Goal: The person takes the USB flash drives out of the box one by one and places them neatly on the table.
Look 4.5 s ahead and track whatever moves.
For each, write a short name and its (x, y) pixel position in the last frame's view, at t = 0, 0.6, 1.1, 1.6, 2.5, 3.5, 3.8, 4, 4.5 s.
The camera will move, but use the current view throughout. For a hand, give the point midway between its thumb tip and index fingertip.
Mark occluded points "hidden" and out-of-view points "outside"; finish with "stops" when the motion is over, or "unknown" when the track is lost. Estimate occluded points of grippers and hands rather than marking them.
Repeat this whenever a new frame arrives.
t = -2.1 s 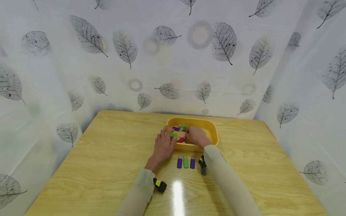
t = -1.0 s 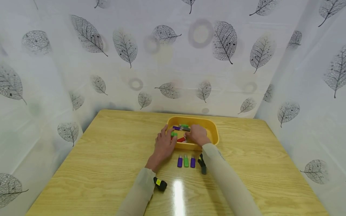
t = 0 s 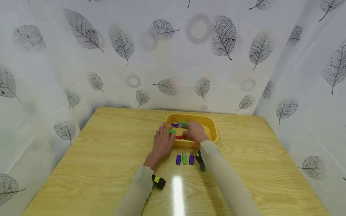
pink USB flash drive: hidden hidden hidden hidden (187, 140) (184, 147) (181, 156) (180, 161) (179, 169)
right hand: (186, 134) (185, 133) (187, 131) (191, 136) (186, 142) (182, 150) (180, 158) (178, 164) (177, 170)

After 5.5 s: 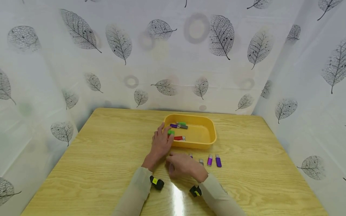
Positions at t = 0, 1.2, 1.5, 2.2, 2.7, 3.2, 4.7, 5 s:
right hand: (169, 169) (187, 128) (183, 128) (180, 129) (179, 128) (180, 129) (187, 132) (188, 132)

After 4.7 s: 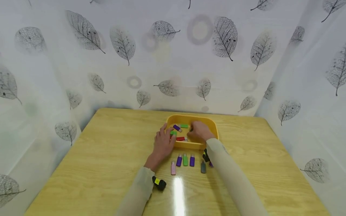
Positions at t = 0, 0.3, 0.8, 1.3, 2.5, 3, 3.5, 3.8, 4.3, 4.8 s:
gray USB flash drive: hidden hidden (194, 131) (197, 130) (199, 141) (199, 144) (201, 146) (201, 149) (199, 159) (201, 160)
right hand: (189, 133) (190, 133) (192, 135) (195, 132) (197, 144) (197, 147) (198, 149) (198, 152) (196, 163) (201, 165)

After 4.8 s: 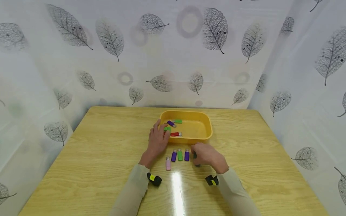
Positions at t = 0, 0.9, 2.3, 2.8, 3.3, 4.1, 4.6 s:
right hand: (195, 160) (191, 157) (189, 146) (189, 145) (189, 143) (186, 131) (184, 127)

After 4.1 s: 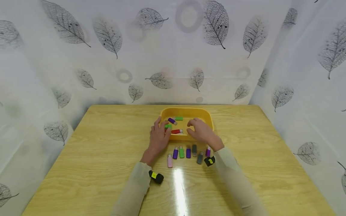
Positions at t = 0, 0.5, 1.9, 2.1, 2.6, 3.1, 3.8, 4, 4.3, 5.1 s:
red USB flash drive: (177, 131) (177, 131) (177, 131) (177, 131) (179, 128) (180, 128) (181, 128) stops
right hand: (187, 129) (185, 124) (179, 129) (179, 130) (182, 131) (178, 129) (180, 131) (183, 130) (183, 132) (183, 132)

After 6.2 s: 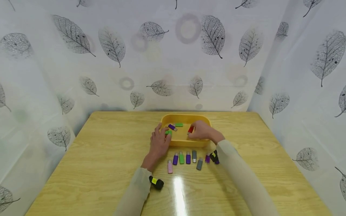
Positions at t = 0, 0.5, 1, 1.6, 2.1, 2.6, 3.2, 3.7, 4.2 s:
red USB flash drive: (191, 130) (192, 132) (190, 139) (187, 142) (186, 145) (185, 161) stops
right hand: (189, 136) (192, 138) (190, 145) (186, 148) (185, 152) (188, 167) stops

